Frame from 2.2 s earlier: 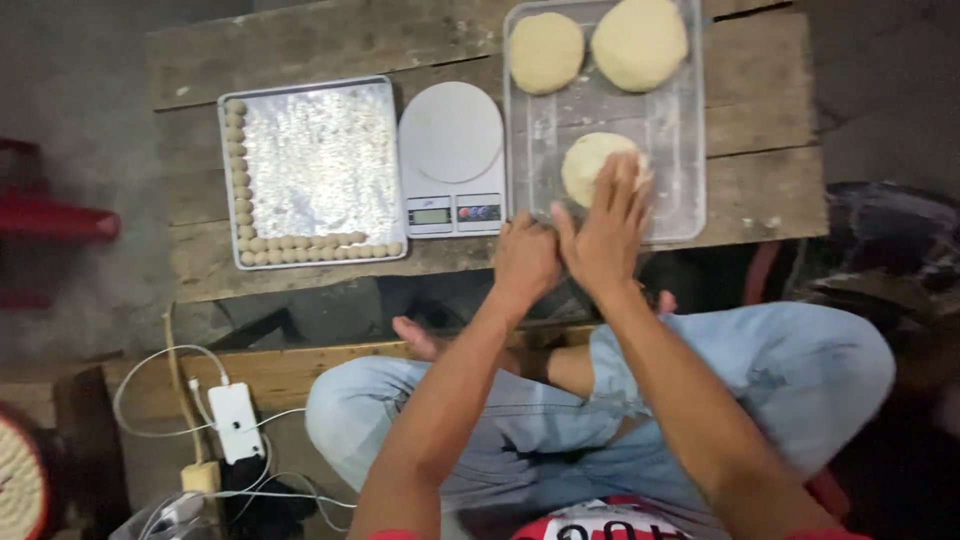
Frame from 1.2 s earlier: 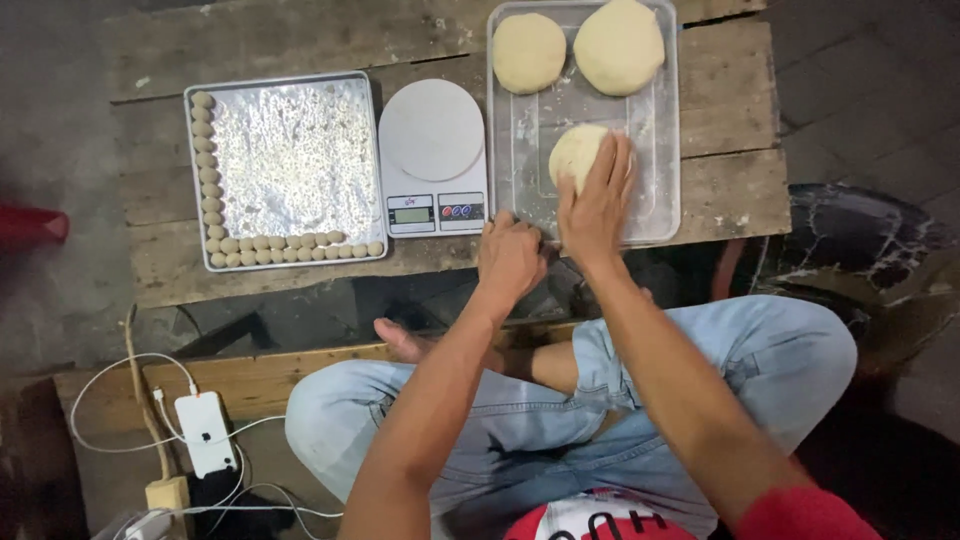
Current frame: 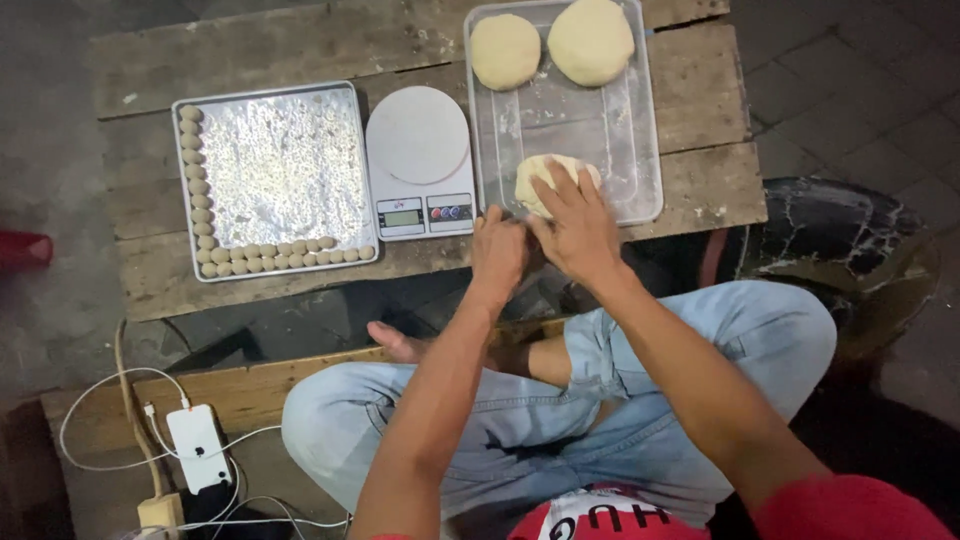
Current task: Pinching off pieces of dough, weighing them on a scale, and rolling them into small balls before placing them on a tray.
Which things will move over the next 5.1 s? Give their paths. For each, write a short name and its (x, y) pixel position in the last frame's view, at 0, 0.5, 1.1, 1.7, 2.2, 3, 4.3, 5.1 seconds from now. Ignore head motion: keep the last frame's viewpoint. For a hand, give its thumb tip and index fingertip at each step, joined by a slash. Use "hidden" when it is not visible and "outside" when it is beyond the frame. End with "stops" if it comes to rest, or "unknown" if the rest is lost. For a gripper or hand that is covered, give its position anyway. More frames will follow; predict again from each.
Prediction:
large kneaded dough lump: (552, 181) (529, 190) (570, 147) (528, 165) (520, 152) (521, 157) (545, 149) (519, 162)
small dough piece: hidden hidden hidden hidden hidden hidden (574, 180) (555, 196)
left hand: (526, 236)/(524, 245) (526, 247)/(527, 243) (531, 252)/(526, 251) (535, 247)/(521, 251) (552, 235)/(540, 241) (528, 252)/(515, 255) (548, 220)/(559, 168) (558, 210)/(529, 164)
right hand: (532, 217)/(537, 181) (524, 216)/(541, 160) (562, 162)/(596, 121) (513, 155)/(519, 113) (503, 148)/(509, 108) (495, 163)/(514, 120) (569, 195)/(581, 172) (558, 200)/(555, 190)

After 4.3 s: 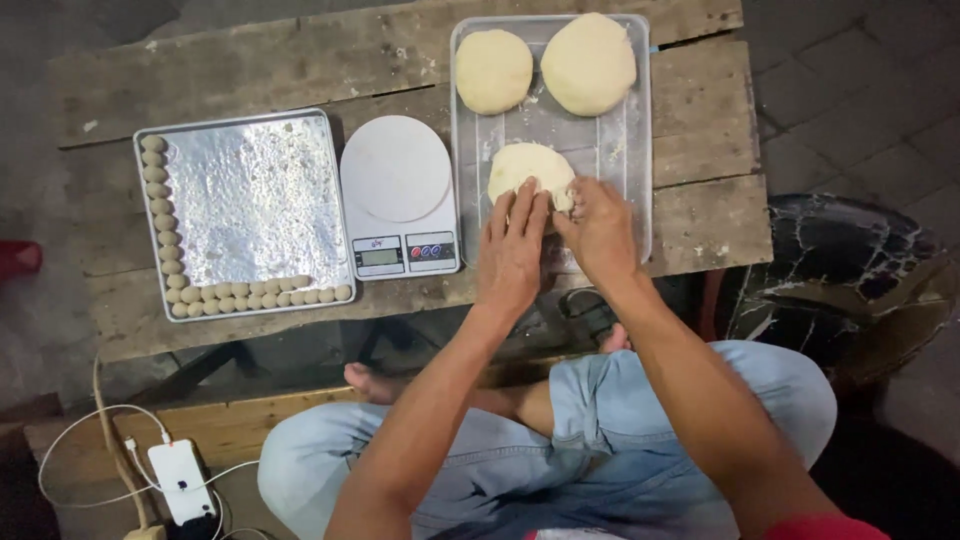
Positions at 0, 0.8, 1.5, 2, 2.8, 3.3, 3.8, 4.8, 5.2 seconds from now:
large kneaded dough lump: (530, 174) (499, 190) (508, 186) (515, 195) (515, 195) (515, 195) (529, 189) stops
small dough piece: (564, 199) (539, 220) (543, 225) (517, 196) (407, 190) stops
left hand: (533, 242)/(547, 189) (544, 232)/(512, 184) (536, 227)/(541, 211) (541, 216)/(510, 178) (387, 197)/(381, 177) (386, 216)/(384, 211) (529, 270)/(544, 211) (474, 197)/(471, 193) (403, 187)/(400, 180)
right hand: (557, 216)/(572, 191) (543, 225)/(541, 215) (547, 231)/(551, 210) (594, 191)/(574, 146) (559, 188)/(560, 174) (566, 206)/(570, 197) (551, 219)/(560, 216) (539, 213)/(530, 194) (526, 221)/(521, 203)

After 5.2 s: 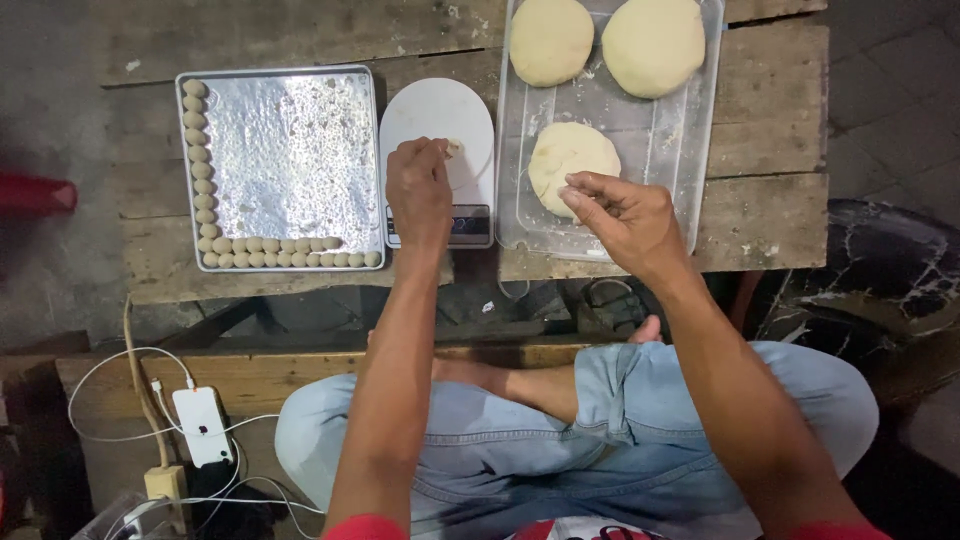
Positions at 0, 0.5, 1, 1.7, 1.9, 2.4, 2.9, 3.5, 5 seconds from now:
small dough piece: (451, 148) (452, 148) (461, 146) (475, 155) (454, 148) (461, 136) (585, 170) stops
left hand: (446, 149)/(444, 142) (439, 150)/(432, 130) (451, 160)/(473, 136) (481, 149)/(488, 135) (460, 141)/(458, 112) (456, 126)/(451, 116) (578, 184)/(587, 165) (596, 182)/(598, 161) (570, 181)/(568, 163)
right hand: (574, 200)/(571, 179) (575, 195)/(571, 189) (580, 186)/(577, 192) (597, 178)/(590, 162) (598, 169)/(606, 188) (599, 167)/(597, 166) (590, 178)/(593, 161) (599, 167)/(597, 152) (594, 183)/(598, 161)

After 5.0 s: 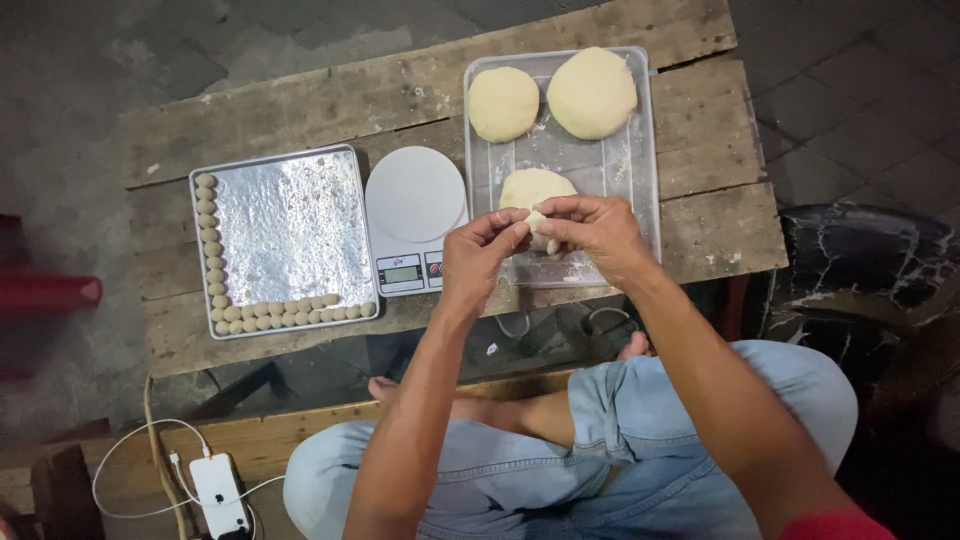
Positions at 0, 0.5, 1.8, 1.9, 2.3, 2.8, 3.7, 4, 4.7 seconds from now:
small dough piece: (535, 224) (530, 217) hidden hidden hidden hidden hidden (320, 286) (320, 286)
left hand: (523, 228)/(521, 214) (523, 215)/(533, 215) (537, 260)/(549, 219) (550, 280)/(556, 251) (540, 278)/(547, 251) (514, 245)/(519, 233) (324, 275)/(334, 271) (280, 274)/(274, 256) outside
right hand: (545, 228)/(547, 210) (535, 227)/(544, 216) (550, 244)/(533, 228) (492, 318)/(472, 259) (505, 288)/(497, 206) (548, 236)/(552, 158) (578, 236)/(569, 226) (576, 238)/(574, 224) (545, 263)/(548, 253)

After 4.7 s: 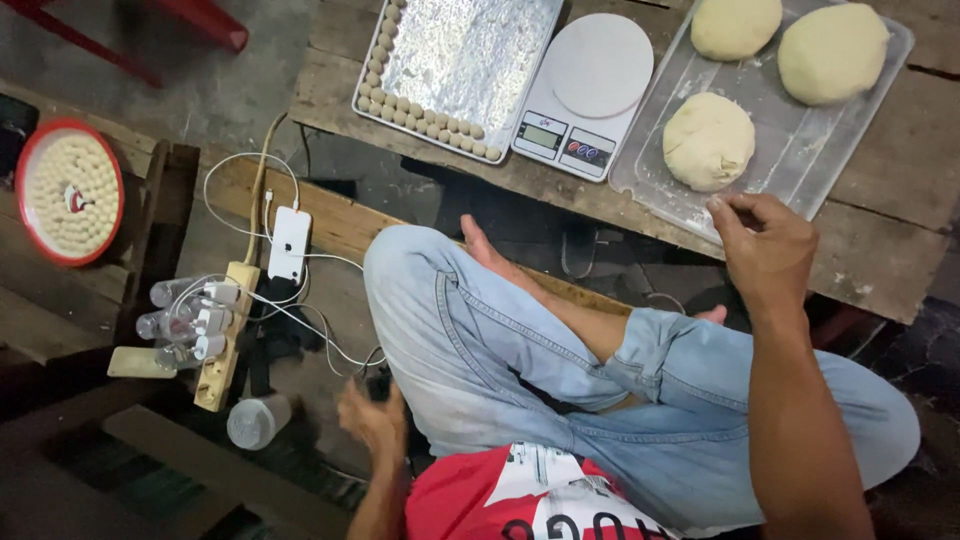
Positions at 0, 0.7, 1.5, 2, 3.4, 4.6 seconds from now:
large kneaded dough lump: (708, 141) (708, 141) (708, 141) (708, 141) (708, 141) (724, 155)
black smartphone: (378, 387) (382, 397) (385, 405) (385, 409) (424, 412) (424, 412)
left hand: (395, 381)/(354, 378) (411, 406)/(373, 407) (410, 410)/(367, 407) (408, 409)/(366, 409) (380, 403)/(337, 409) (649, 230)/(642, 189)
right hand: (719, 209)/(727, 201) (704, 211)/(709, 202) (698, 208)/(703, 200) (695, 208)/(700, 200) (717, 207)/(723, 197) (754, 180)/(774, 166)

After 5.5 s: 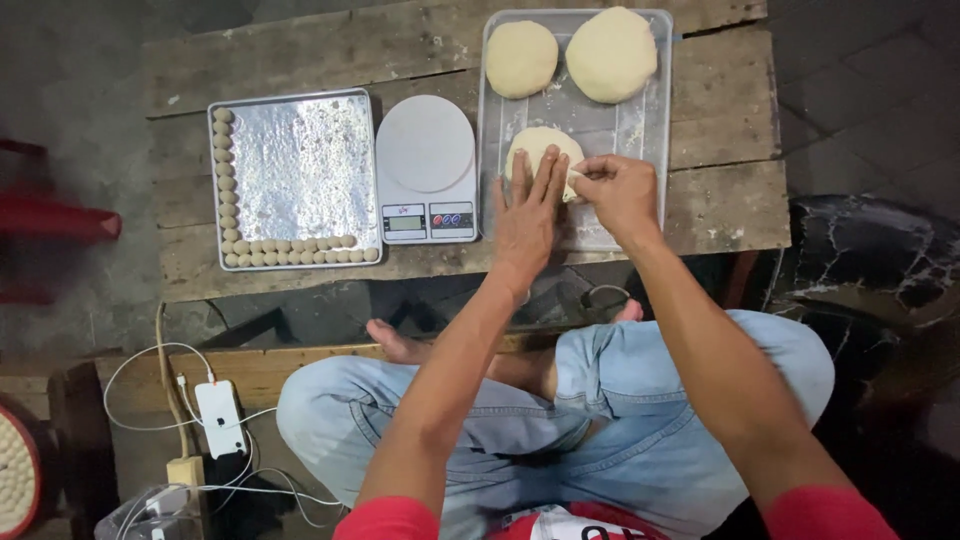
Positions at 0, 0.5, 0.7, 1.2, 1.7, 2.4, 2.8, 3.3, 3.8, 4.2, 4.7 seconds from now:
large kneaded dough lump: (543, 162) (544, 167) (546, 188) stops
small dough piece: (573, 179) (562, 179) (536, 179) (480, 179) (434, 179) (467, 193) (478, 254) (482, 255) (500, 229) (529, 219) (538, 231)
left hand: (548, 206)/(565, 156) (565, 214)/(546, 149) (540, 207)/(518, 158) (481, 187)/(478, 177) (421, 181)/(416, 163) (461, 200)/(459, 191) (469, 269)/(462, 253) (463, 262)/(474, 259) (493, 233)/(500, 249) (526, 231)/(519, 211) (521, 231)/(527, 229)
right hand: (574, 182)/(580, 168) (566, 179)/(571, 162) (579, 168)/(575, 135) (560, 193)/(561, 165) (564, 190)/(566, 173) (527, 222)/(527, 200) (497, 263)/(497, 251) (502, 249)/(500, 243) (511, 233)/(508, 225) (541, 222)/(545, 211) (548, 231)/(552, 218)

